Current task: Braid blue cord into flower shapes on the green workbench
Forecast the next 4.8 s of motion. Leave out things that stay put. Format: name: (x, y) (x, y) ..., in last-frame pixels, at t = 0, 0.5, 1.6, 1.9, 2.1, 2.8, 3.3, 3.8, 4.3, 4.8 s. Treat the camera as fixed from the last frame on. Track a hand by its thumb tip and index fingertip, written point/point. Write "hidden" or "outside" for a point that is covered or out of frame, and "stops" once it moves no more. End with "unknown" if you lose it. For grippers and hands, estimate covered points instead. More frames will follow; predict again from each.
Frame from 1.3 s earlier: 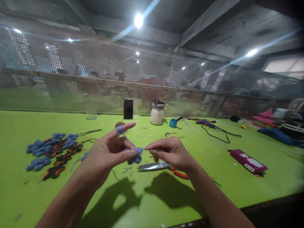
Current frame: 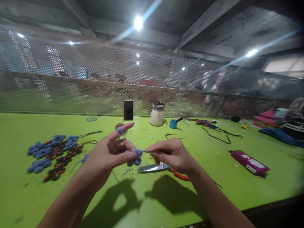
blue crocheted yarn flower: (136, 158) (136, 156) (138, 157) (138, 150) (138, 151) (139, 156) (139, 160) (139, 158) (138, 155) (138, 153)
left hand: (138, 151)/(131, 124) (137, 150)/(139, 139) (142, 152)/(142, 135) (141, 148)/(141, 132) (140, 147)/(138, 129) (141, 153)/(138, 131) (139, 155)/(139, 135) (141, 153)/(139, 133) (139, 149)/(138, 138) (140, 149)/(136, 130)
right hand: (152, 155)/(146, 152) (148, 155)/(142, 154) (143, 154)/(136, 150) (142, 147)/(138, 144) (144, 148)/(138, 141) (153, 153)/(145, 148) (155, 156)/(146, 152) (152, 155)/(144, 151) (146, 151)/(140, 148) (143, 149)/(138, 149)

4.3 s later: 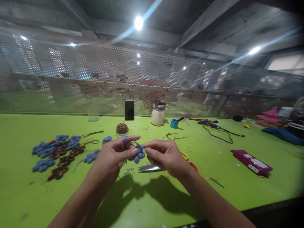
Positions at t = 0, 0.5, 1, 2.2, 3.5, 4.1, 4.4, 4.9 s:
blue crocheted yarn flower: (139, 154) (139, 152) (136, 150) (133, 155) (133, 157) (137, 158) (139, 152) (131, 152)
green-handled crochet hook: (145, 148) (144, 148) (143, 148) (149, 149) (149, 154) (144, 151) (145, 148) (147, 150)
left hand: (140, 149)/(139, 137) (141, 148)/(137, 130) (138, 146)/(133, 128) (135, 149)/(136, 133) (135, 152)/(140, 137) (140, 154)/(144, 132) (141, 149)/(142, 132) (129, 151)/(128, 147)
right hand: (146, 151)/(141, 147) (143, 149)/(139, 148) (144, 150)/(137, 146) (154, 153)/(147, 151) (153, 158)/(146, 154) (146, 153)/(142, 153) (145, 146)/(143, 148) (150, 154)/(146, 151)

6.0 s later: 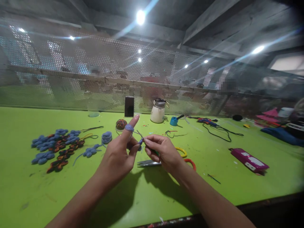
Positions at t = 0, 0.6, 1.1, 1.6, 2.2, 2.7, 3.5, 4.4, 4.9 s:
blue crocheted yarn flower: (140, 146) (134, 149) (141, 145) (130, 146) (137, 156) (137, 155) (136, 155) (130, 146) (140, 151)
left hand: (140, 147)/(136, 118) (136, 143)/(136, 124) (141, 144)/(134, 117) (131, 141)/(133, 121) (141, 152)/(140, 122) (139, 151)/(135, 119) (139, 151)/(141, 123) (129, 143)/(134, 122) (141, 149)/(143, 128)
right hand: (145, 140)/(142, 144) (149, 147)/(145, 145) (148, 138)/(146, 140) (149, 149)/(146, 148) (145, 143)/(143, 145) (145, 144)/(143, 146) (147, 146)/(144, 148) (150, 148)/(147, 147) (150, 138)/(147, 139)

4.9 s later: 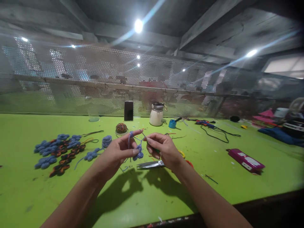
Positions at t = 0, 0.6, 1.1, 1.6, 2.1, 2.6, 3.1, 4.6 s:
blue crocheted yarn flower: (139, 153) (141, 154) (124, 147) (135, 153) (138, 157) (141, 154) (142, 150) (141, 151)
left hand: (140, 150)/(141, 131) (143, 153)/(142, 127) (124, 144)/(127, 122) (137, 150)/(137, 130) (142, 154)/(128, 123) (142, 152)/(133, 121) (143, 150)/(132, 124) (141, 153)/(140, 131)
right hand: (148, 140)/(145, 141) (144, 142)/(143, 144) (148, 147)/(145, 146) (149, 143)/(147, 143) (146, 146)/(139, 141) (140, 148)/(142, 148) (145, 142)/(147, 148) (146, 151)/(145, 149)

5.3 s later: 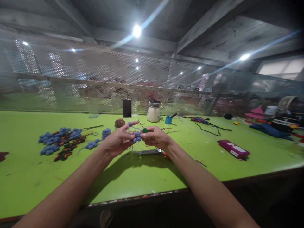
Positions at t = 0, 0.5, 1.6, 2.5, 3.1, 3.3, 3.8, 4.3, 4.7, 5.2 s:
left hand: (136, 138)/(138, 123) (137, 140)/(139, 129) (138, 139)/(137, 124) (134, 139)/(137, 127) (136, 137)/(137, 128) (136, 136)/(136, 126) (135, 134)/(134, 124) (135, 135)/(132, 120) (135, 134)/(131, 119) (135, 135)/(127, 118)
right hand: (142, 137)/(141, 137) (143, 139)/(141, 137) (141, 133)/(143, 135) (139, 138)/(140, 138) (139, 137)/(139, 137) (141, 132)/(141, 137) (141, 134)/(135, 134) (141, 134)/(136, 133) (141, 133)/(136, 130) (142, 131)/(138, 126)

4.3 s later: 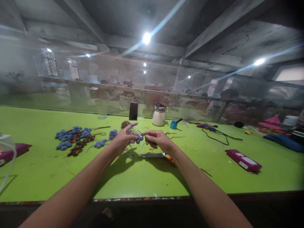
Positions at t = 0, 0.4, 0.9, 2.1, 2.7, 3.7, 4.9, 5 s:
left hand: (140, 138)/(138, 123) (141, 137)/(137, 122) (140, 137)/(133, 121) (142, 138)/(138, 118) (142, 140)/(141, 124) (141, 143)/(143, 129) (136, 134)/(132, 120) (136, 134)/(134, 121)
right hand: (146, 137)/(141, 135) (146, 136)/(142, 133) (148, 135)/(143, 129) (149, 140)/(143, 136) (155, 144)/(144, 141) (148, 145)/(141, 143) (148, 137)/(141, 133) (148, 138)/(141, 134)

